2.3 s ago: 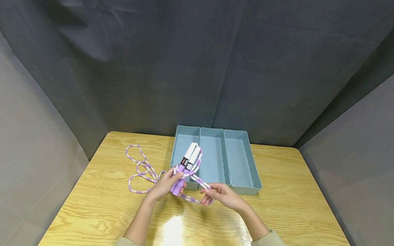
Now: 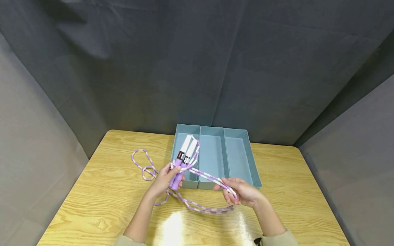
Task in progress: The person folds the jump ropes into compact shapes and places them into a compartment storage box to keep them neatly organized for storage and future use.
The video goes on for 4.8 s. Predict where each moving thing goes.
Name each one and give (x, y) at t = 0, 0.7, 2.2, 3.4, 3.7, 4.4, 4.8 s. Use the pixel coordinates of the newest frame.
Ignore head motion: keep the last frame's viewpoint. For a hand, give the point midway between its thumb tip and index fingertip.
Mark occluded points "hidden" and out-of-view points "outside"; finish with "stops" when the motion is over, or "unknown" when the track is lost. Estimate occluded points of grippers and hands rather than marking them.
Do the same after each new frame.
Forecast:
right hand: (224, 184) (228, 178) (229, 180) (229, 175) (229, 176) (227, 178) (229, 170)

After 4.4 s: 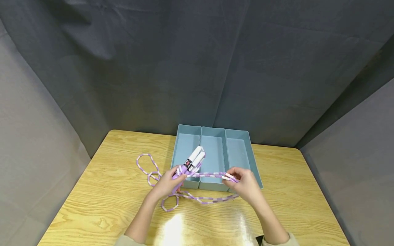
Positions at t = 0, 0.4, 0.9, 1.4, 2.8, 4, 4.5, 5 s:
purple and white beaded jump rope: (187, 169) (187, 169) (188, 168) (194, 181) (203, 207) (198, 182) (191, 169) (187, 164)
left hand: (192, 172) (193, 172) (193, 172) (197, 185) (202, 208) (197, 187) (193, 175) (191, 170)
right hand: (229, 179) (230, 171) (232, 166) (227, 160) (210, 163) (209, 181) stops

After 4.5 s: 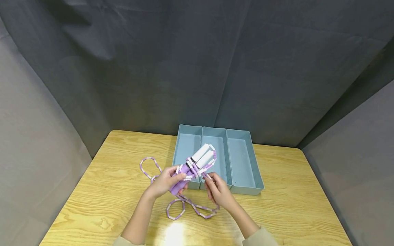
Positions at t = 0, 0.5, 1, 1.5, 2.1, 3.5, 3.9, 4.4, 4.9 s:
purple and white beaded jump rope: (191, 169) (188, 164) (184, 161) (183, 160) (182, 159) (191, 181) (192, 189) (193, 200) (195, 204)
left hand: (193, 176) (192, 170) (188, 168) (187, 165) (186, 164) (190, 185) (190, 192) (192, 200) (193, 205)
right hand: (211, 179) (210, 182) (210, 185) (218, 181) (220, 184) (220, 176) (218, 180) (214, 182) (209, 180)

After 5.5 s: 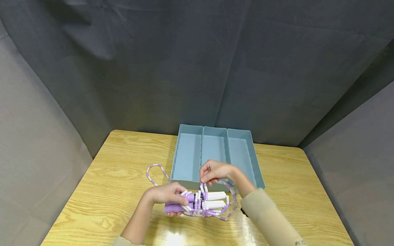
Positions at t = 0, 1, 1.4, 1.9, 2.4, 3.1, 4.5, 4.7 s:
purple and white beaded jump rope: (196, 203) (191, 179) (186, 171) (183, 166) (180, 162) (178, 161) (186, 168) (188, 170)
left hand: (194, 204) (190, 184) (187, 177) (185, 172) (183, 168) (182, 165) (188, 173) (189, 176)

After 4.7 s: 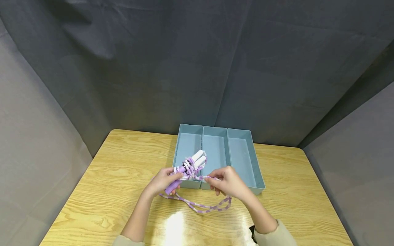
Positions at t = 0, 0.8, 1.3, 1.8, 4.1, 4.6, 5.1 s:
purple and white beaded jump rope: (188, 169) (190, 182) (191, 193) (193, 195) (191, 179) (190, 174) (187, 170)
left hand: (189, 175) (189, 187) (189, 195) (190, 196) (189, 185) (188, 182) (188, 178)

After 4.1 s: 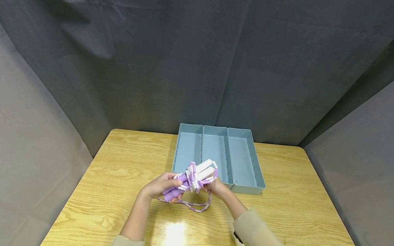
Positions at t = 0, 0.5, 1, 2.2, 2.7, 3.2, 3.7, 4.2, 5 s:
purple and white beaded jump rope: (191, 179) (190, 174) (188, 169) (184, 162) (183, 161) (183, 160) (186, 164) (190, 168) (194, 173)
left hand: (189, 185) (188, 181) (188, 177) (186, 168) (185, 168) (185, 167) (188, 170) (190, 174) (193, 179)
right hand: (206, 179) (205, 179) (205, 182) (210, 185) (213, 183) (218, 181) (222, 179) (220, 175) (216, 166)

